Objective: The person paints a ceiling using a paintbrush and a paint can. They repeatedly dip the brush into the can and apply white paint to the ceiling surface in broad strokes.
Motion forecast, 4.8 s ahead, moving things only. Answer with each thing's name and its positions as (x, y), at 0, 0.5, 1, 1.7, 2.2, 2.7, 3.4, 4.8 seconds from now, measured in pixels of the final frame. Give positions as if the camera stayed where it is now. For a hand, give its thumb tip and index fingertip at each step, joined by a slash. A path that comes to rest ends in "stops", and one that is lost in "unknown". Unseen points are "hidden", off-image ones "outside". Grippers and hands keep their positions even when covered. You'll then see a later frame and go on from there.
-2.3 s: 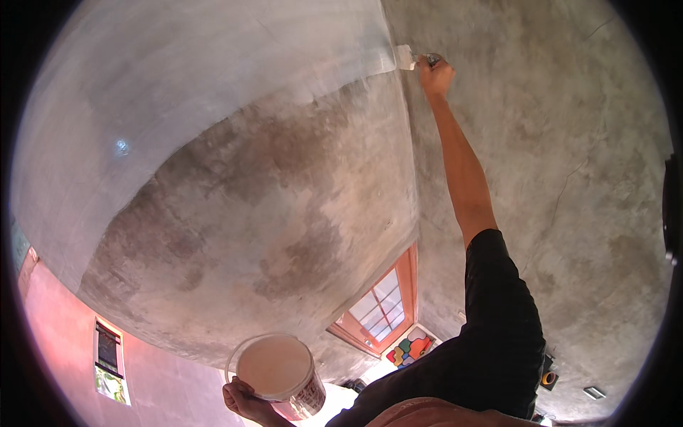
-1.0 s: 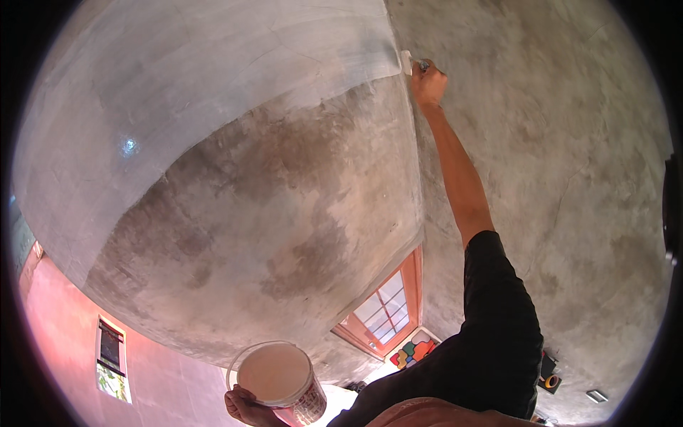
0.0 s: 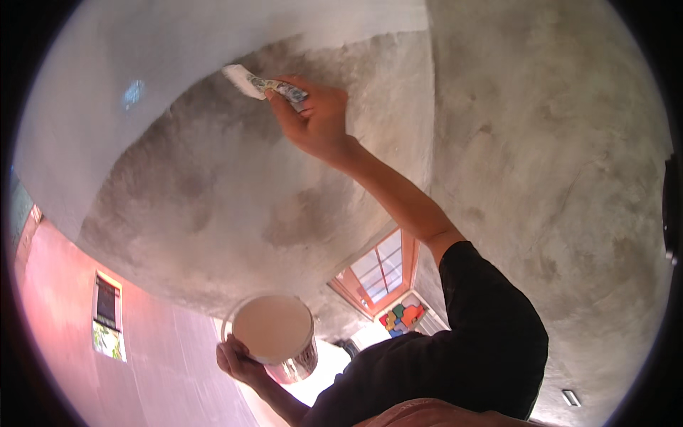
paintbrush with paint-stained handle: (267, 86) (296, 296) (295, 311) (291, 300) (297, 306) (310, 279) (298, 294) (417, 115)
small plastic paint bucket: (275, 334) (278, 324) (286, 322) (285, 317) (284, 314) (285, 318) (288, 322) (280, 326)
left hand: (221, 342)/(236, 357) (229, 325)/(247, 335) (241, 315)/(256, 329) (233, 323)/(248, 336) (230, 326)/(243, 340) (230, 326)/(248, 338) (234, 327)/(248, 341) (227, 333)/(242, 347)
right hand: (277, 96)/(279, 86) (313, 287)/(302, 278) (300, 315)/(297, 306) (311, 311)/(301, 300) (306, 301)/(301, 294) (322, 288)/(314, 275) (315, 304)/(304, 289) (431, 119)/(427, 115)

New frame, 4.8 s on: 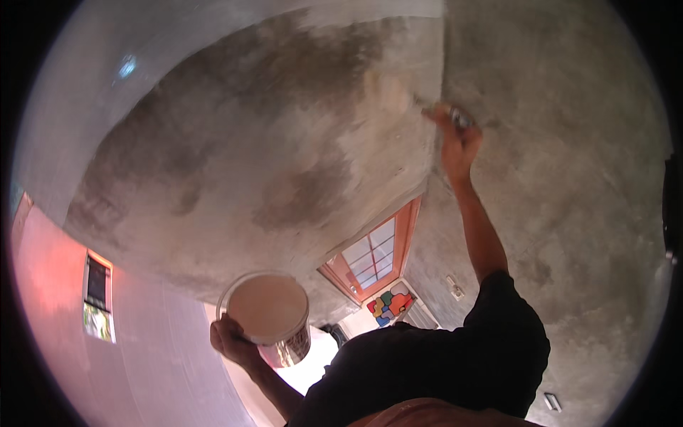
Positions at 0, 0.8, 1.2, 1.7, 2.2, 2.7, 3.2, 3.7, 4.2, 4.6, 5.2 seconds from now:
paintbrush with paint-stained handle: (426, 108) (460, 37) (448, 37) (432, 35) (369, 43) (468, 37) (382, 44) (304, 215) (294, 306) (296, 305) (290, 292)
small plastic paint bucket: (270, 315) (267, 316) (266, 317) (267, 322) (266, 324) (267, 322) (269, 322) (270, 317) (282, 314) (288, 313) (288, 310)
left hand: (216, 321)/(231, 335) (206, 323)/(225, 338) (205, 325)/(224, 340) (209, 329)/(228, 344) (205, 330)/(226, 343) (208, 328)/(228, 341) (210, 327)/(228, 341) (220, 321)/(230, 337) (235, 310)/(252, 324) (245, 306)/(258, 321) (238, 310)/(253, 323)
right hand: (441, 114)/(437, 109) (462, 37)/(465, 37) (453, 43)/(455, 40) (433, 38)/(437, 37) (391, 46)/(388, 44) (472, 39)/(475, 43) (383, 53)/(389, 45) (322, 205)/(316, 195) (307, 307)/(298, 297) (303, 308)/(298, 301) (305, 300)/(296, 289)

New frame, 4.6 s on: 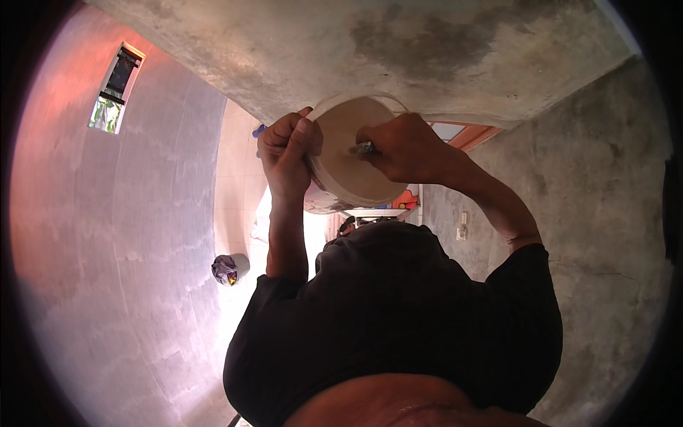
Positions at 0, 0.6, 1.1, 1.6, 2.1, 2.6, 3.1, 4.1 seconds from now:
paintbrush with paint-stained handle: (360, 148) (368, 130) (381, 146) (382, 131) (383, 146) (399, 123) (377, 124) (635, 81)
small plastic paint bucket: (354, 154) (354, 150) (345, 142) (346, 149) (345, 144) (344, 151) (346, 152) (308, 148)
left hand: (303, 119)/(309, 145) (291, 120)/(300, 146) (276, 126)/(278, 153) (272, 131)/(283, 156) (268, 131)/(284, 155) (270, 131)/(284, 155) (272, 133)/(281, 155) (232, 131)/(247, 155)
right hand: (366, 156)/(365, 144) (380, 149)/(379, 131) (395, 139)/(394, 131) (393, 156)/(397, 135) (402, 142)/(397, 137) (414, 146)/(417, 129) (391, 139)/(392, 122) (634, 85)/(637, 89)

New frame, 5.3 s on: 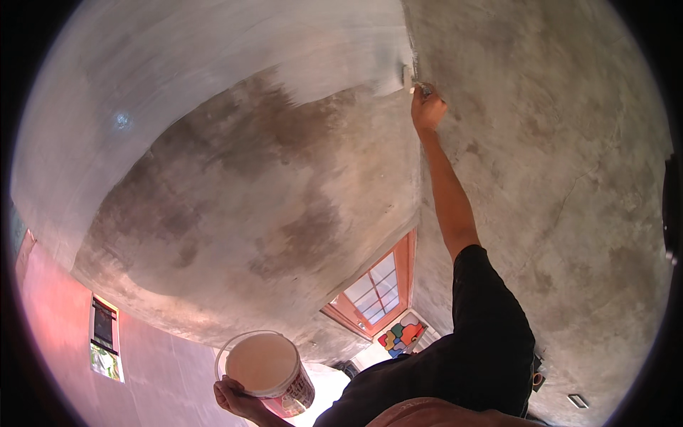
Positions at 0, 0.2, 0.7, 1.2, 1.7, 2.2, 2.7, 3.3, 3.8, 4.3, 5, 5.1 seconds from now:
paintbrush with paint-stained handle: (415, 84) (382, 100) (348, 117) (426, 85) (325, 137) (271, 292) (285, 348) (291, 351) (292, 344) stops
small plastic paint bucket: (268, 370) (268, 371) (266, 370) (267, 369) (269, 371) (270, 369) (281, 365) (288, 362) (283, 360) (287, 360) (282, 361) (281, 361)
left hand: (213, 382)/(234, 392) (213, 381)/(233, 392) (211, 379)/(230, 390) (211, 377)/(231, 388) (214, 380)/(232, 391) (221, 375)/(234, 389) (240, 367)/(255, 380) (245, 363)/(260, 374) (236, 372)/(250, 385) stops
right hand: (417, 87)/(422, 86) (384, 107)/(389, 102) (368, 120)/(365, 115) (431, 86)/(436, 85) (327, 148)/(333, 134) (288, 290)/(281, 281) (297, 348)/(289, 342) (298, 356)/(291, 347) (305, 350)/(297, 340) (303, 346)/(295, 337) stops

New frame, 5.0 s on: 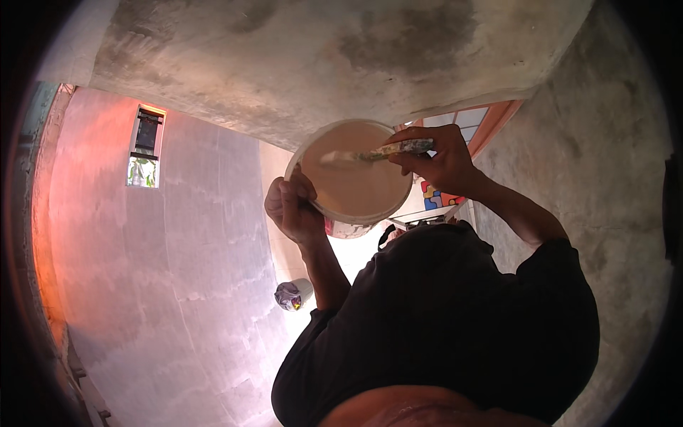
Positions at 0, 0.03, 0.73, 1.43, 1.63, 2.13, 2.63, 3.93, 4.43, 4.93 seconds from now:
paintbrush with paint-stained handle: (376, 154) (375, 151) (379, 168) (483, 98) (588, 42) hidden outside outside outside hidden
small plastic paint bucket: (352, 176) (352, 176) (350, 175) (345, 172) (337, 176) (323, 175) (322, 181) (325, 182) (317, 190) (315, 189)
left hand: (280, 180)/(300, 200) (281, 180)/(301, 200) (283, 180)/(301, 196) (277, 172)/(291, 191) (267, 174)/(286, 192) (250, 179)/(268, 196) (250, 183)/(268, 201) (253, 183)/(273, 200) (245, 193)/(264, 210) (244, 194)/(263, 211)
right hand: (393, 158)/(391, 150) (392, 159)/(390, 149) (397, 156)/(393, 153) (487, 104)/(487, 90) (591, 53)/(593, 48) unknown

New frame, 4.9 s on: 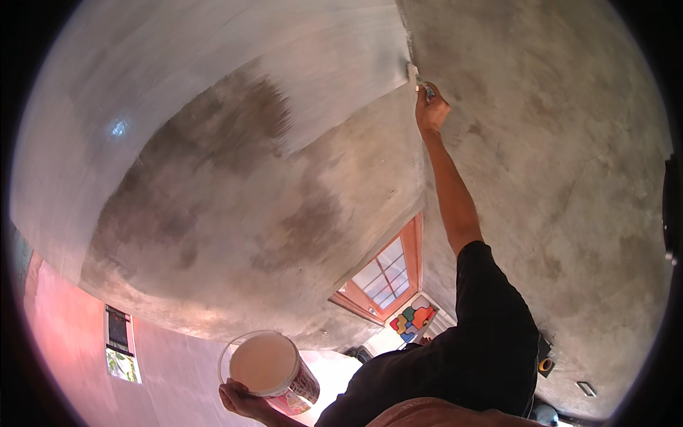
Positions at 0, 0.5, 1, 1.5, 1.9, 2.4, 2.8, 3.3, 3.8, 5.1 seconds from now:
paintbrush with paint-stained handle: (419, 83) (260, 217) (276, 332) (290, 345) (296, 348) (293, 342) (291, 328) (290, 337) (293, 328) (296, 343)
small plastic paint bucket: (271, 371) (272, 366) (275, 364) (285, 352) (288, 352) (288, 353) (284, 355) (284, 352) (281, 357) (271, 361)
left hand: (219, 384)/(238, 395) (221, 379)/(240, 389) (229, 373)/(245, 384) (246, 356)/(260, 367) (252, 350)/(263, 364) (253, 352)/(266, 364) (246, 361)/(261, 369) (245, 359)/(261, 368) (245, 363)/(259, 368) (237, 372)/(253, 377)
right hand: (421, 88)/(425, 84) (274, 232)/(272, 214) (292, 327)/(284, 318) (301, 345)/(293, 336) (303, 350)/(298, 344) (303, 347)/(293, 338) (304, 334)/(297, 324) (299, 331)/(296, 326) (311, 333)/(299, 322) (304, 329)/(300, 326)

